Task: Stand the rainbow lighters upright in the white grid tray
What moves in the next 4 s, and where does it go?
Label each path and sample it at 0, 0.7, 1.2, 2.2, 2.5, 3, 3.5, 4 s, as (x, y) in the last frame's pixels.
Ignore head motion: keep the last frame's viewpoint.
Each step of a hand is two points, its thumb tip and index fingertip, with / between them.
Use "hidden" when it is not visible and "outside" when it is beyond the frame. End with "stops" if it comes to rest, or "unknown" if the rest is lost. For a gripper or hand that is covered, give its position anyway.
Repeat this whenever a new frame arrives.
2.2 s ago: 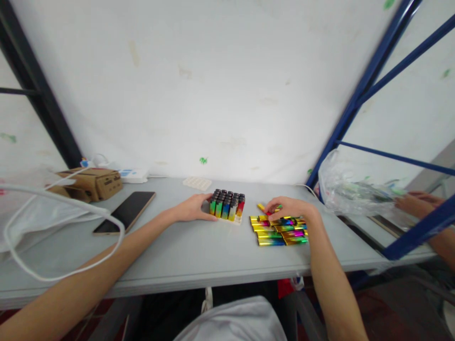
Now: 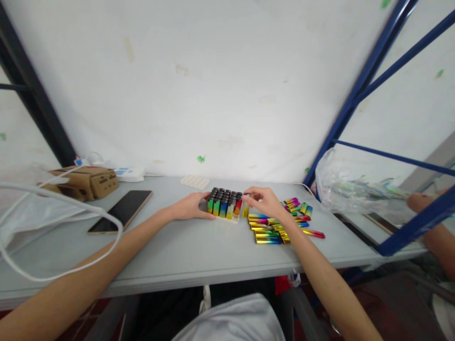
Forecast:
silver-gold rainbow lighter: (246, 206) (237, 209) (237, 209) (237, 209) (237, 209) (237, 209) hidden hidden
red-gold rainbow lighter: hidden hidden (267, 206) (260, 189) (261, 190) (255, 195) (239, 209) (241, 211)
right hand: (243, 198)/(243, 200) (251, 192)/(252, 196) (260, 209)/(264, 208) (251, 186)/(256, 197) (253, 187)/(261, 198) (248, 192)/(253, 199) (232, 213)/(234, 200) (236, 219)/(229, 196)

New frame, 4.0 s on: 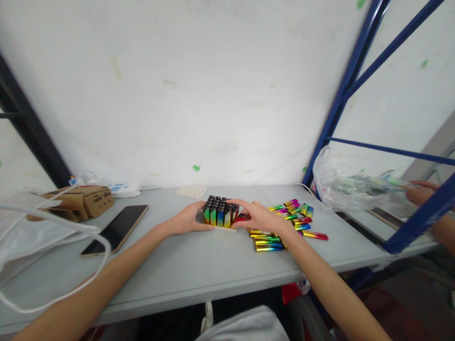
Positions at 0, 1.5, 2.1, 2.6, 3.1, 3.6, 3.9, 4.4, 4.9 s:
white grid tray filled with lighters: (220, 217) (220, 215) (226, 194) (226, 190) stops
white grid tray: (191, 191) (191, 191) (191, 191) (191, 191) (211, 210) (226, 208) (225, 208) (228, 212) (231, 214)
red-gold rainbow lighter: (237, 219) (234, 216) (237, 194) (237, 188) stops
blue-gold rainbow lighter: hidden hidden hidden hidden hidden hidden (253, 216) (237, 190) (238, 191)
left hand: (214, 227)/(214, 208) (215, 228)/(214, 193) (225, 202)/(214, 179) (192, 189)/(189, 181) (204, 223)/(210, 217) (221, 216)/(223, 201) (218, 216)/(216, 204) (220, 222)/(213, 206) (223, 224)/(219, 210)
right hand: (234, 227)/(225, 204) (229, 222)/(226, 202) (247, 192)/(247, 182) (280, 178)/(280, 170) (281, 213)/(278, 205) (267, 209)/(266, 199) (254, 219)/(252, 218) (228, 193)/(231, 193) (232, 189)/(234, 196)

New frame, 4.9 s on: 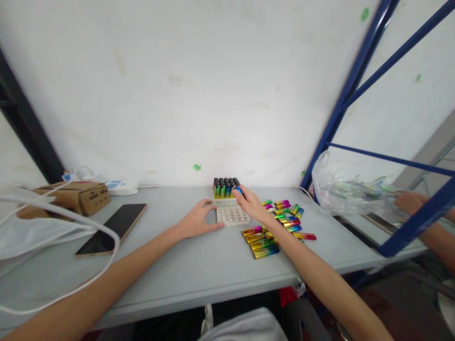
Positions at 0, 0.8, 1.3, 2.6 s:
blue-gold rainbow lighter: (240, 192) (237, 195) (226, 207) (227, 205)
right hand: (235, 190)/(237, 197) (232, 195)/(232, 198) (226, 207)/(228, 210) (227, 205)/(230, 207)

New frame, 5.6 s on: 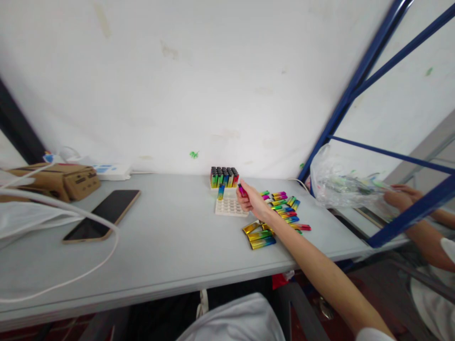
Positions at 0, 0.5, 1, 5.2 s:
magenta-gold rainbow lighter: (242, 191) (246, 190) hidden (220, 194)

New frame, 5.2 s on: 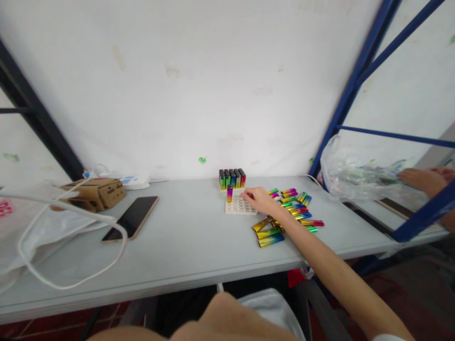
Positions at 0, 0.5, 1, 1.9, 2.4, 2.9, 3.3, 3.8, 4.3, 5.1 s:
magenta-gold rainbow lighter: hidden hidden hidden (286, 190) (263, 171) (240, 179) (240, 188) (237, 190) (231, 198) (229, 196)
right hand: (243, 195)/(246, 202) (243, 195)/(246, 202) (258, 183)/(259, 189) (286, 186)/(287, 182) (264, 163)/(266, 165) (235, 178)/(234, 185) (233, 187)/(241, 196) (229, 188)/(237, 195) (227, 193)/(235, 199) (227, 200)/(235, 201)

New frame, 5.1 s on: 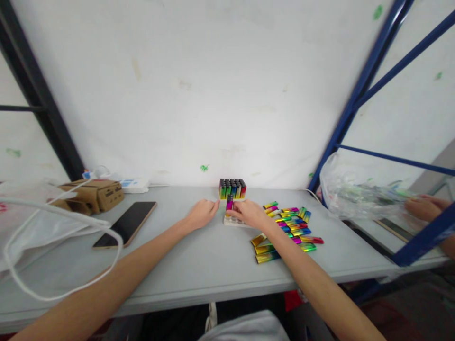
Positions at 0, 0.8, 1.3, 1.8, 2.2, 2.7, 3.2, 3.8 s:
blue-gold rainbow lighter: (268, 258) (268, 258) (267, 251) (267, 211) (245, 185) (245, 196) (238, 198) (228, 210)
left hand: (220, 201)/(213, 214) (222, 199)/(210, 213) (219, 198)/(217, 196) (227, 227)/(228, 207) (227, 225)/(225, 211) stops
right hand: (227, 209)/(235, 211) (274, 242)/(278, 246) (274, 252)/(270, 249) (273, 209)/(271, 211) (246, 172)/(245, 180) (243, 187)/(246, 201) (239, 187)/(235, 195) (226, 210)/(231, 210)

